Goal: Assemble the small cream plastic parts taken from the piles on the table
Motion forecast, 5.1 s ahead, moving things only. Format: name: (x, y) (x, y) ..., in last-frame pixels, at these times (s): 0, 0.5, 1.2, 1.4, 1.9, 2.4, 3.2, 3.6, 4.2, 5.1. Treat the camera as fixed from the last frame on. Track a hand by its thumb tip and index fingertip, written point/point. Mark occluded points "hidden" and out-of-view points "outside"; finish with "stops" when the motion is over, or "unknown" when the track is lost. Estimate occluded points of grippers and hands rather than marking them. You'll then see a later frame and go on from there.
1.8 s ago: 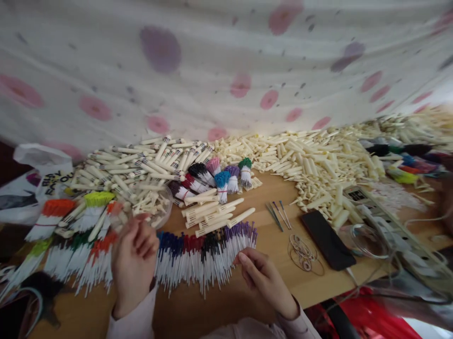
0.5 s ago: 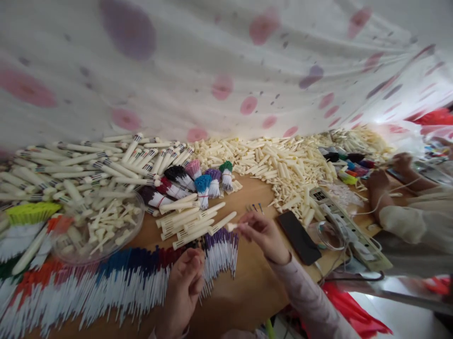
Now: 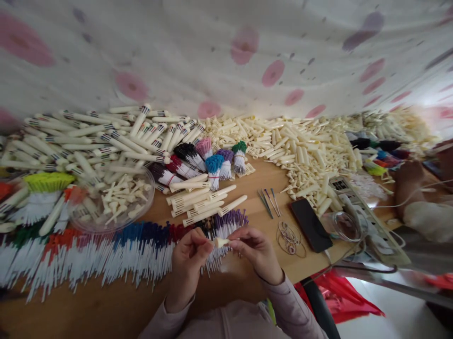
small cream plastic cone with stem: (222, 243) (223, 245) (224, 244) (223, 246) (222, 248) (220, 245) (221, 267) (227, 276) (229, 277) (230, 263)
left hand: (212, 240)/(202, 251) (216, 241)/(206, 252) (218, 239)/(207, 249) (219, 239)/(208, 248) (221, 241)/(209, 251) (226, 249)/(229, 243) (220, 270)/(220, 277) (234, 287)/(214, 302) (239, 282)/(216, 300) (234, 267)/(231, 278)
right hand: (228, 242)/(229, 241) (233, 238)/(234, 256) (226, 248)/(226, 251) (227, 245)/(227, 256) (225, 247)/(226, 262) (229, 254)/(225, 260) (228, 272)/(231, 287) (232, 275)/(243, 292) (237, 273)/(230, 264) (237, 257)/(228, 259)

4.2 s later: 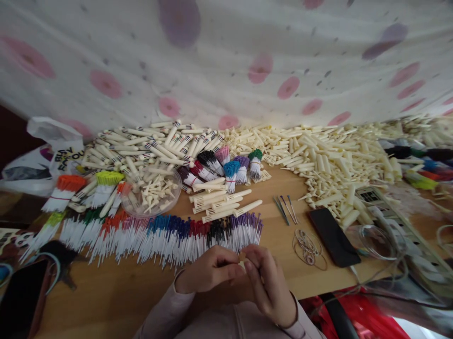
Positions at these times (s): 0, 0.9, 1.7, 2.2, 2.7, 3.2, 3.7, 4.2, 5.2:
small cream plastic cone with stem: (242, 266) (243, 256) hidden hidden hidden hidden hidden hidden hidden
small cream plastic cone with stem: hidden hidden hidden hidden (290, 176) (259, 239) (244, 237) (239, 241) (238, 244)
left hand: (251, 269)/(230, 285) (247, 260)/(244, 272) (214, 228)/(214, 218) (234, 244)/(232, 228) (235, 242)/(233, 227) (230, 227)/(232, 224) (232, 232)/(235, 226) (231, 232)/(226, 240) (235, 235)/(229, 243)
right hand: (250, 264)/(243, 254) (250, 250)/(242, 253) (265, 235)/(259, 235) (289, 168)/(291, 163) (281, 178)/(284, 181) (260, 240)/(259, 240) (245, 239)/(243, 237) (241, 243)/(241, 243) (243, 244)/(242, 254)

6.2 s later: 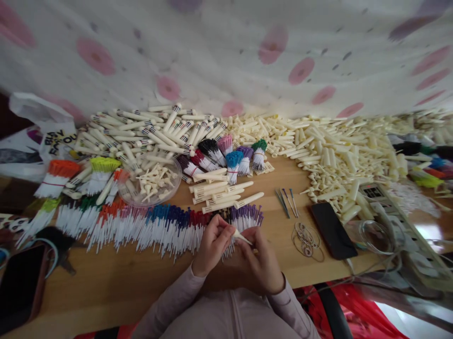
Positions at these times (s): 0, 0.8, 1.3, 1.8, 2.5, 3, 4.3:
small cream plastic cone with stem: (239, 235) (238, 238) (245, 241) (239, 242) (238, 246) (239, 241) (246, 249)
left hand: (234, 223)/(227, 232) (236, 227)/(227, 234) (228, 219)/(232, 227) (236, 233)/(237, 236) (237, 237)/(235, 241) (233, 232)/(234, 234) (250, 248)/(235, 265)
right hand: (238, 239)/(239, 240) (236, 241)/(240, 250) (250, 241)/(246, 264) (239, 248)/(236, 253) (242, 245)/(240, 263) (244, 241)/(235, 256) (250, 249)/(257, 267)

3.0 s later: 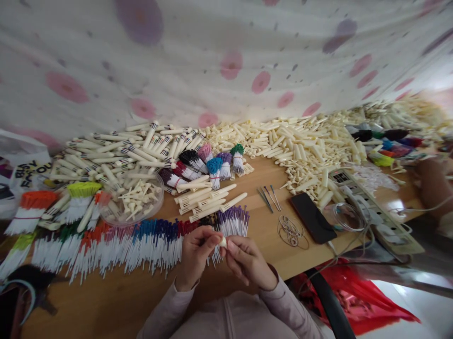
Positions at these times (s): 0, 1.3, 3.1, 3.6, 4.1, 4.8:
small cream plastic cone with stem: hidden hidden (284, 185) (264, 182) (228, 233) (225, 229)
left hand: (217, 234)/(219, 236) (232, 246)/(222, 266) (226, 228)/(225, 227) (217, 224)/(219, 218) (213, 227)/(212, 222) (218, 225)/(220, 222)
right hand: (226, 240)/(221, 257) (233, 247)/(242, 263) (287, 181)/(290, 186) (266, 188)/(268, 193) (232, 239)/(235, 239) (227, 235)/(229, 236)

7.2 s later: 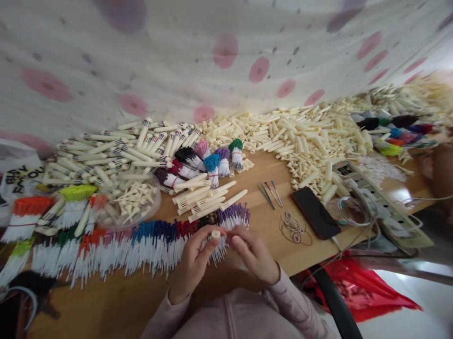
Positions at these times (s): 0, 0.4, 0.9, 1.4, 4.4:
small cream plastic cone with stem: (216, 234) (221, 254) (216, 255) (219, 264) hidden
left hand: (220, 237)/(227, 232) (225, 259)/(231, 261) (215, 254)/(215, 277) (216, 265)/(211, 294) (151, 196)/(149, 189)
right hand: (226, 239)/(226, 250) (224, 254)/(230, 266) (221, 251)/(231, 267) (222, 260)/(234, 279) (196, 265)/(194, 266)

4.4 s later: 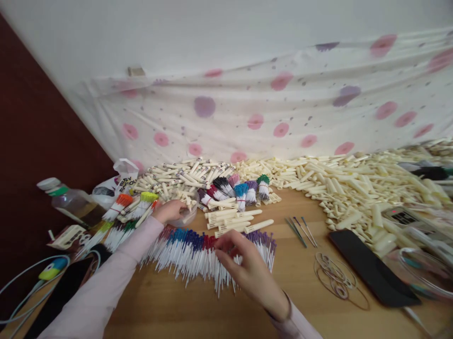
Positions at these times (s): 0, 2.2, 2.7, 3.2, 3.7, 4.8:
right hand: (218, 249)/(217, 249) (177, 200)/(180, 198) (172, 198)/(173, 196) (171, 206)/(176, 207) (176, 201)/(183, 206) (264, 252)/(273, 259)

